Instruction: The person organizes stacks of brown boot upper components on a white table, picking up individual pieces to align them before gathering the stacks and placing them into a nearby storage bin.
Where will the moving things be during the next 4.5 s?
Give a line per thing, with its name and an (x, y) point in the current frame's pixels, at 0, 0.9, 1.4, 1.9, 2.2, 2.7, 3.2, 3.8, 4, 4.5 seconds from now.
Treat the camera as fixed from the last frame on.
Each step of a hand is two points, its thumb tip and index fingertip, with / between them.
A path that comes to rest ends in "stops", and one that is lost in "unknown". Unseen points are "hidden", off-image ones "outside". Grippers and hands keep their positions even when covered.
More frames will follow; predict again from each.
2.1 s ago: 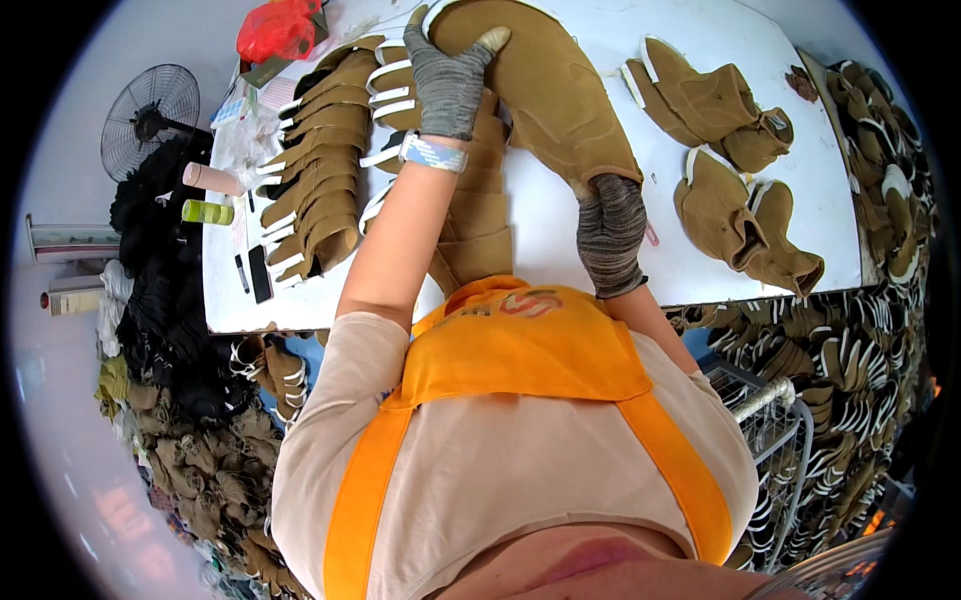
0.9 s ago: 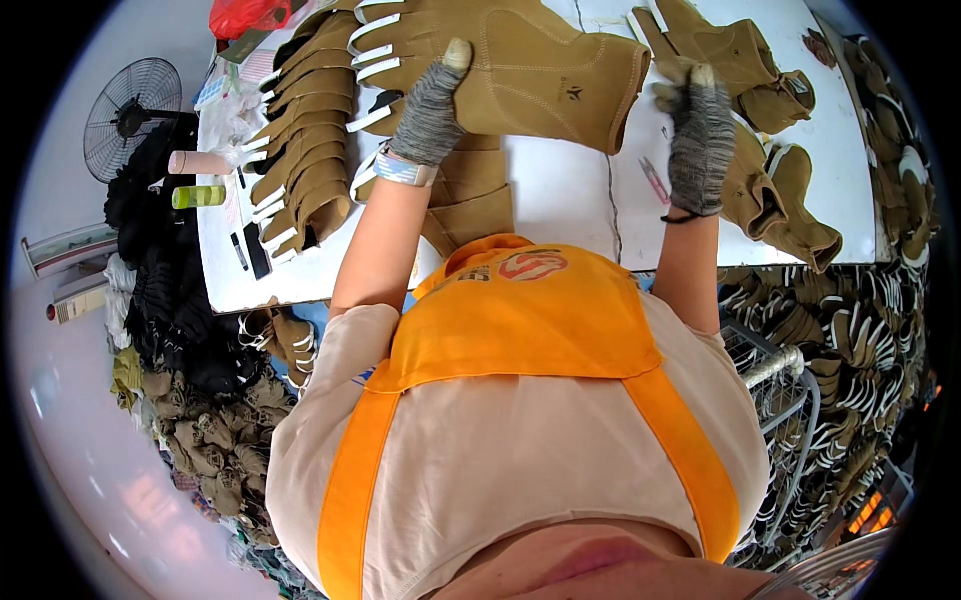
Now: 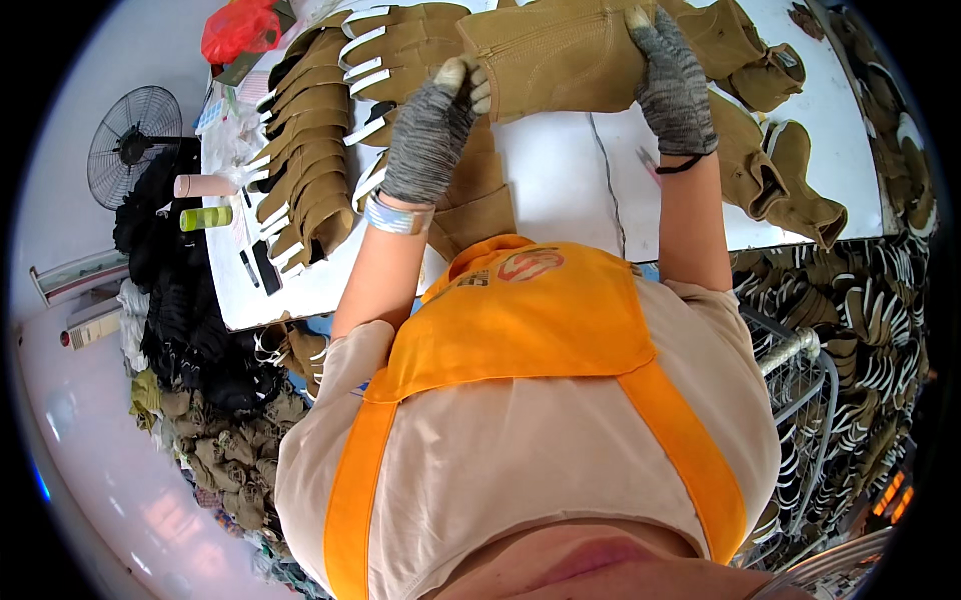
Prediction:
brown boot upper with zipper: (571, 54) (500, 48) (451, 27) (452, 29) (465, 44) (499, 53) (484, 50) (461, 32) (460, 31) (435, 67)
left hand: (452, 67)/(477, 64) (391, 50)/(463, 15) (365, 97)/(473, 48) (391, 93)/(500, 53) (406, 106)/(494, 63) (427, 123)/(503, 77) (403, 99)/(492, 58) (434, 89)/(522, 88) (437, 92)/(523, 86) (497, 165)/(494, 137)
right hand: (641, 11)/outside (582, 45)/(598, 20) (479, 124)/(489, 65) (481, 133)/(486, 93) (509, 85)/(532, 35) outside (513, 99)/(523, 55) (488, 142)/(496, 110) (489, 128)/(501, 115) (474, 38)/(490, 31)

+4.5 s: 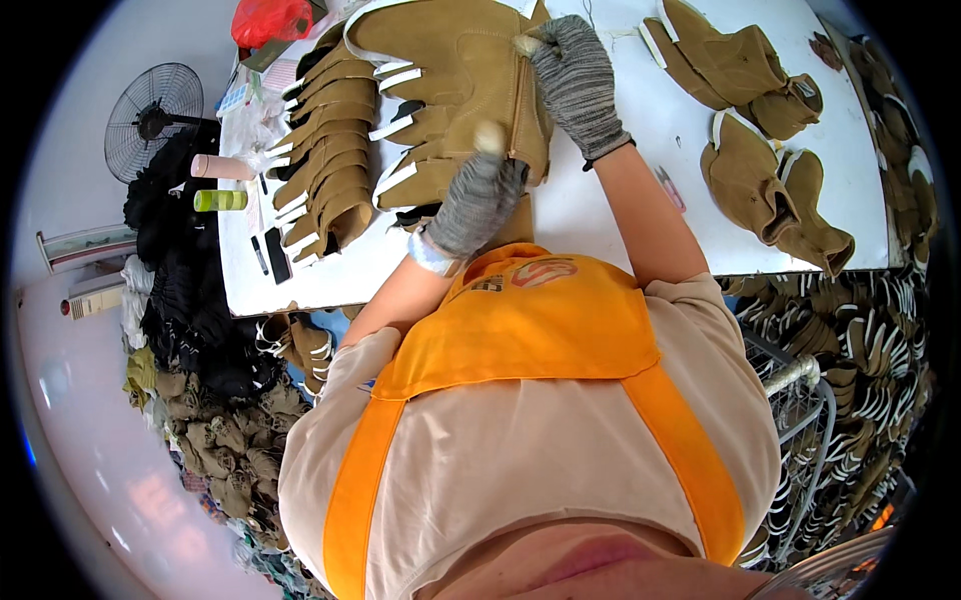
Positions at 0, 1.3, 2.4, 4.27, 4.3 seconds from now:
brown boot upper with zipper: (478, 67) (475, 43) (456, 8) outside outside
brown boot upper with zipper: (602, 106) (602, 106) (602, 106) (551, 22) (554, 18)
left hand: (529, 169)/(527, 143) (445, 37)/(438, 25) (439, 14)/(435, 9) (543, 58)/(527, 51) (536, 51)/(525, 46)
right hand: (519, 44)/(534, 40) (509, 88)/(564, 25) outside (610, 99)/(610, 100) (612, 97)/(611, 94)

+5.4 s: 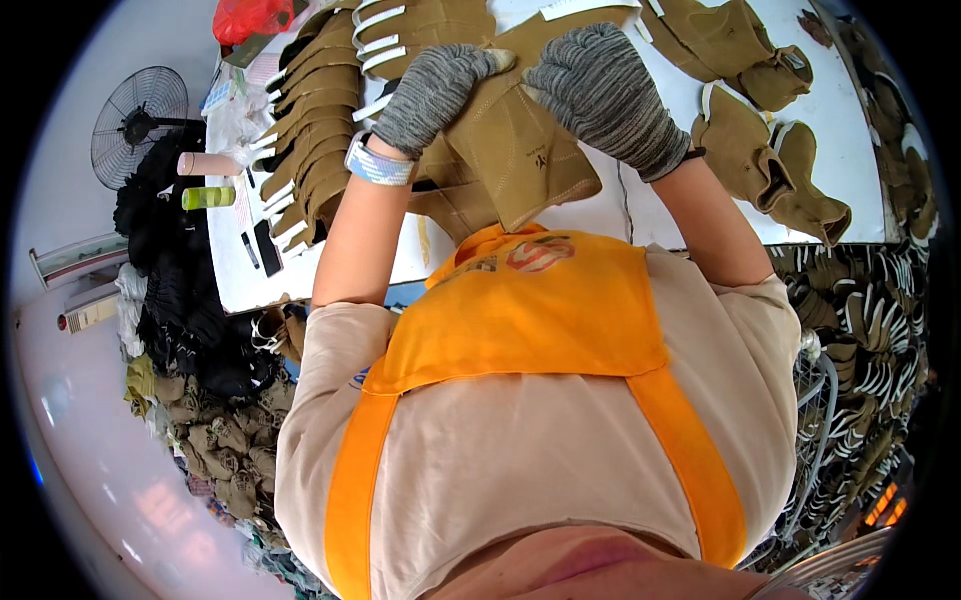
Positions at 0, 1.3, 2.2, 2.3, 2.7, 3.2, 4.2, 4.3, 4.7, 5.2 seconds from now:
brown boot upper with zipper: (518, 127) (516, 171) (530, 134) (527, 132) (529, 129) (525, 133) (526, 134) (521, 133) (524, 135) (487, 110)
left hand: (492, 72)/(508, 64) (471, 102)/(493, 104) (450, 108)/(487, 99) (453, 109)/(489, 103) (452, 109)/(489, 104) (449, 113)/(489, 106) (448, 119)/(484, 109) (443, 118)/(478, 111) (446, 121)/(480, 111) (407, 107)/(446, 86)
right hand: (546, 89)/(541, 74) (536, 135)/(540, 118) (568, 78)/(598, 47) (575, 64)/(602, 42) (569, 73)/(579, 49) (571, 75)/(578, 48) (572, 82)/(575, 52) (570, 76)/(573, 52) (564, 76)/(569, 65) (591, 111)/(597, 97)

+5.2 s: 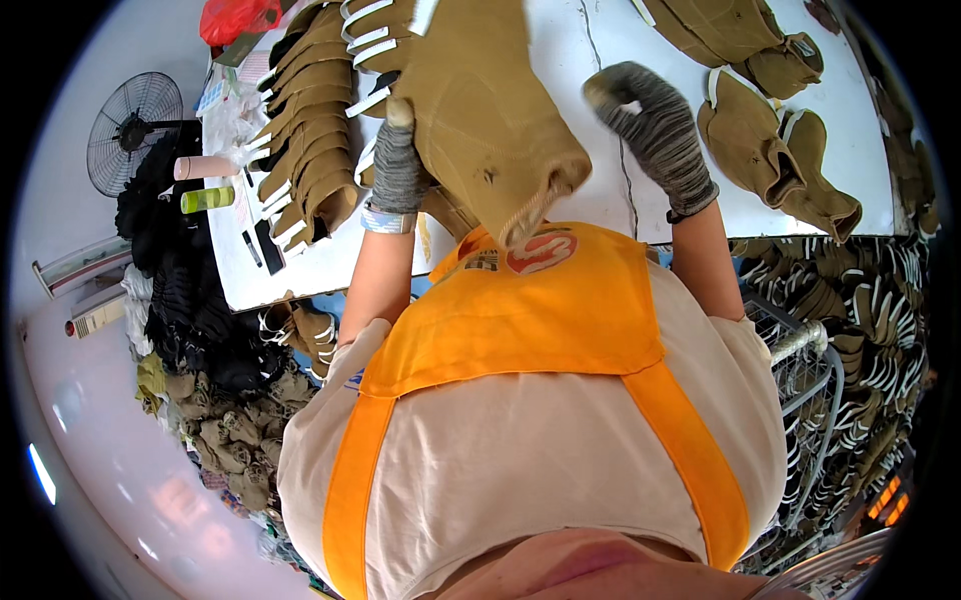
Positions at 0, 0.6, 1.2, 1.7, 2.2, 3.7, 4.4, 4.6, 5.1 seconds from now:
brown boot upper with zipper: (480, 105) (456, 73) (540, 72) (544, 82) (491, 48) (434, 126) (447, 84) (442, 71) (480, 60)
left hand: (394, 107)/(437, 81) (374, 86)/(391, 55) (429, 105)/(446, 107) (459, 104)/(495, 101) (410, 94)/(468, 62) (478, 192)/(485, 192) (402, 27)/(391, 35) (390, 29)/(383, 32) (451, 45)/(423, 40)
right hand: (591, 104)/(596, 89) (578, 98)/(577, 81) (596, 50)/(583, 32) (584, 59)/(583, 30) (500, 145)/(507, 100) (464, 102)/(471, 84) (467, 151)/(474, 139) (482, 121)/(489, 85) (474, 84)/(537, 9)

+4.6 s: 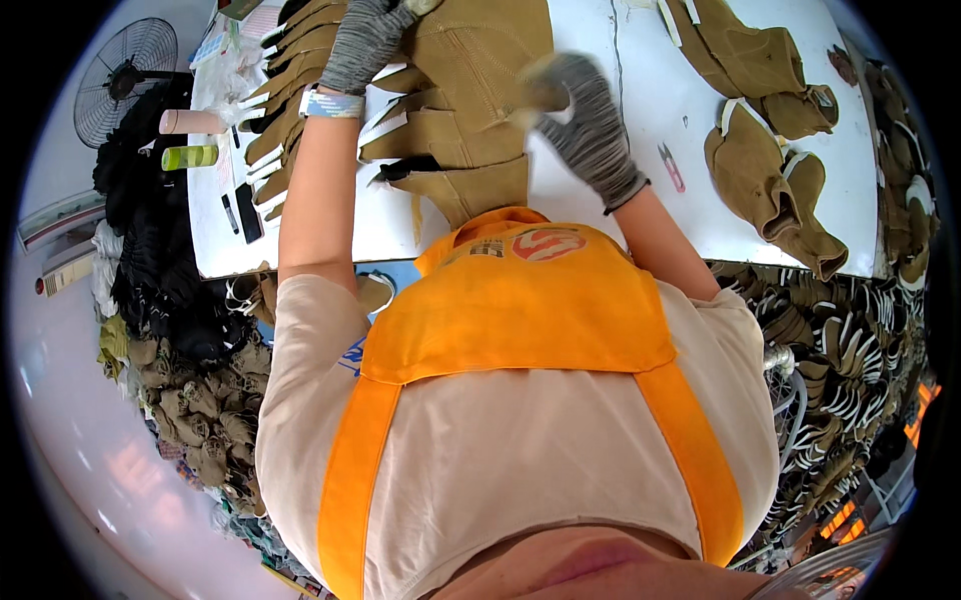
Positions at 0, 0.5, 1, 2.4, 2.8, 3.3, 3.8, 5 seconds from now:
brown boot upper with zipper: (480, 52) (521, 50) (566, 43) outside outside outside outside hidden
left hand: outside (502, 29)/(471, 17) (473, 44)/(436, 3) outside outside outside (482, 35)/outside (451, 119)/(426, 86)
right hand: (518, 112)/(531, 77) (506, 72)/(584, 11) (576, 55)/(534, 50) outside outside outside outside (499, 43)/(541, 12)

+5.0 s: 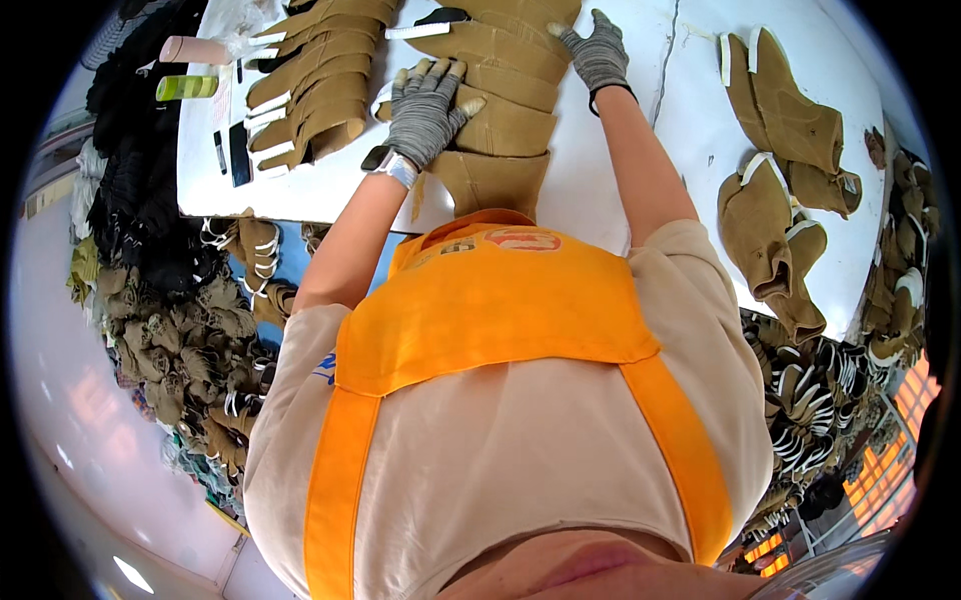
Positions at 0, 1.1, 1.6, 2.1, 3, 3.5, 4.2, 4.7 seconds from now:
brown boot upper with zipper: hidden hidden outside (790, 72) hidden hidden hidden hidden
brown boot upper with zipper: hidden hidden outside (847, 99) hidden hidden hidden hidden
long nested stack of brown boot uppers: (503, 67) (503, 67) (501, 45) (629, 60) (531, 74) (524, 84) stops
curved nested stack of brown boot uppers: (323, 60) (323, 60) (323, 60) (323, 60) (323, 60) (355, 76) (387, 71) (379, 61)
left hand: (477, 104)/(459, 62) (450, 197)/(446, 194) (423, 172)/(450, 171) outside outside outside outside (525, 164)/(553, 120)
right hand: (546, 34)/(598, 13) (580, 31)/(605, 6) outside (824, 116)/(798, 102) (468, 209)/(472, 208) (314, 128)/(325, 130) (568, 225)/(568, 211) (636, 241)/(646, 238)

